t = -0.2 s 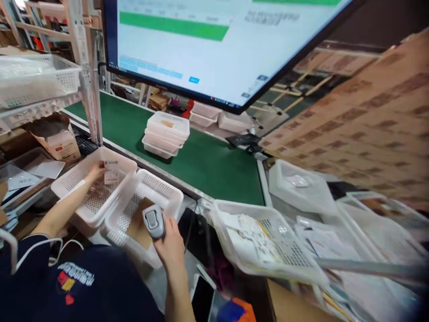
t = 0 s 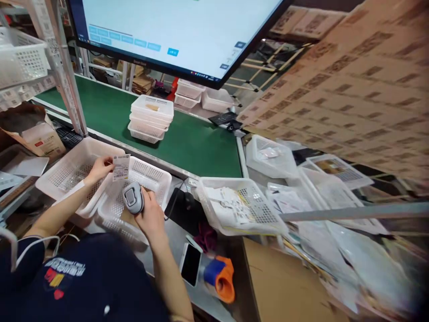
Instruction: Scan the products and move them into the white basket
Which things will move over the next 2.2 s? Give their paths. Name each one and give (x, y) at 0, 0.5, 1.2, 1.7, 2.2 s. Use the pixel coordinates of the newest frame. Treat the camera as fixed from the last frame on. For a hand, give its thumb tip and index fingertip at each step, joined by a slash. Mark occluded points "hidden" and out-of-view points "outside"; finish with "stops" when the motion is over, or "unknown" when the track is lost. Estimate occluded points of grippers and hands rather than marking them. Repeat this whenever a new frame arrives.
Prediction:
gray handheld barcode scanner: (133, 198) (135, 202) (137, 207) (137, 211) (140, 224)
clear packet with white label: (121, 168) (126, 189) hidden hidden hidden
small clear plastic packet: hidden hidden (134, 178) (133, 189) (132, 189)
left hand: (115, 166)/(116, 164) (92, 176)/(98, 170) (129, 185)/(131, 174) (132, 191)/(134, 185) (76, 183)/(78, 180)

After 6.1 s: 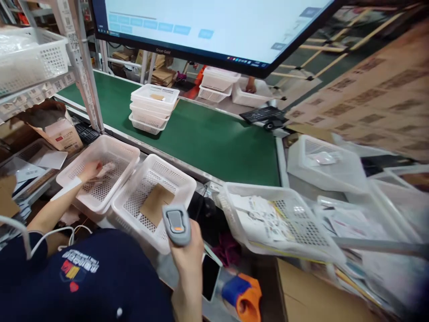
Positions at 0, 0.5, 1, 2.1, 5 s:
gray handheld barcode scanner: (176, 224) (162, 212) (153, 222) (166, 229) hidden
clear packet with printed label: (105, 170) (147, 188) hidden hidden hidden
left hand: (102, 170)/(101, 170) (138, 182)/(136, 182) (104, 177)/(101, 177) unknown
right hand: (176, 231)/(182, 224) (160, 222)/(162, 208) (155, 231)/(154, 216) (170, 240)/(166, 222) unknown

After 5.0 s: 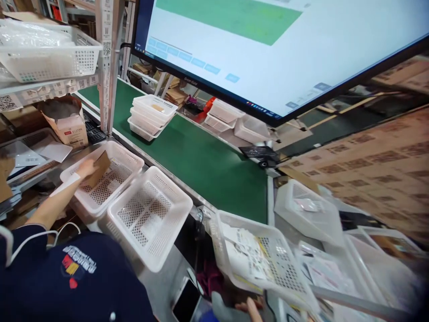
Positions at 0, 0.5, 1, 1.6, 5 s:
gray handheld barcode scanner: hidden hidden (194, 242) (166, 245) outside
flat brown cardboard piece: (96, 170) (156, 213) stops
clear packet with barcode label: hidden hidden (113, 168) (162, 201) (162, 201)
left hand: (100, 167)/(96, 166) (117, 168)/(115, 168) (117, 167)/(118, 169) (113, 185)/(120, 183) unknown

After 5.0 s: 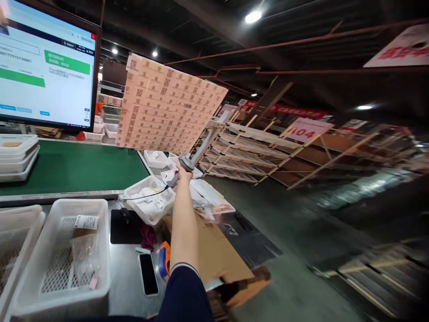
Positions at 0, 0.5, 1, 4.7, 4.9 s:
gray handheld barcode scanner: (185, 165) (151, 211) (111, 266) (110, 277) (98, 277)
white perforated plastic basket: (13, 255) (13, 255) outside (59, 239) (59, 239)

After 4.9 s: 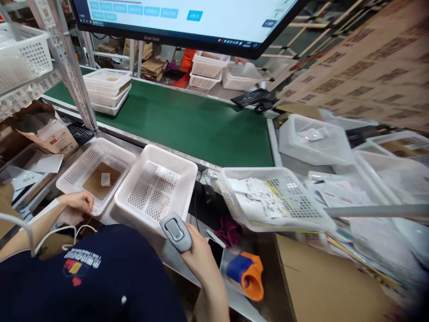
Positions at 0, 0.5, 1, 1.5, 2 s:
gray handheld barcode scanner: (176, 233) (146, 220) (165, 235) (154, 208) (158, 210)
flat white labeled packet: hidden (136, 188) (149, 205) hidden hidden
small white box: (105, 180) (105, 180) (105, 179) (124, 172) (135, 172)
left hand: (89, 212)/(90, 212) (121, 188)/(121, 193) (108, 185)/(109, 174) (123, 182)/(120, 164) (128, 176)/(141, 172)
right hand: (179, 243)/(172, 224) (157, 231)/(149, 215) (179, 248)/(167, 236) (158, 221)/(154, 210) (158, 222)/(159, 213)

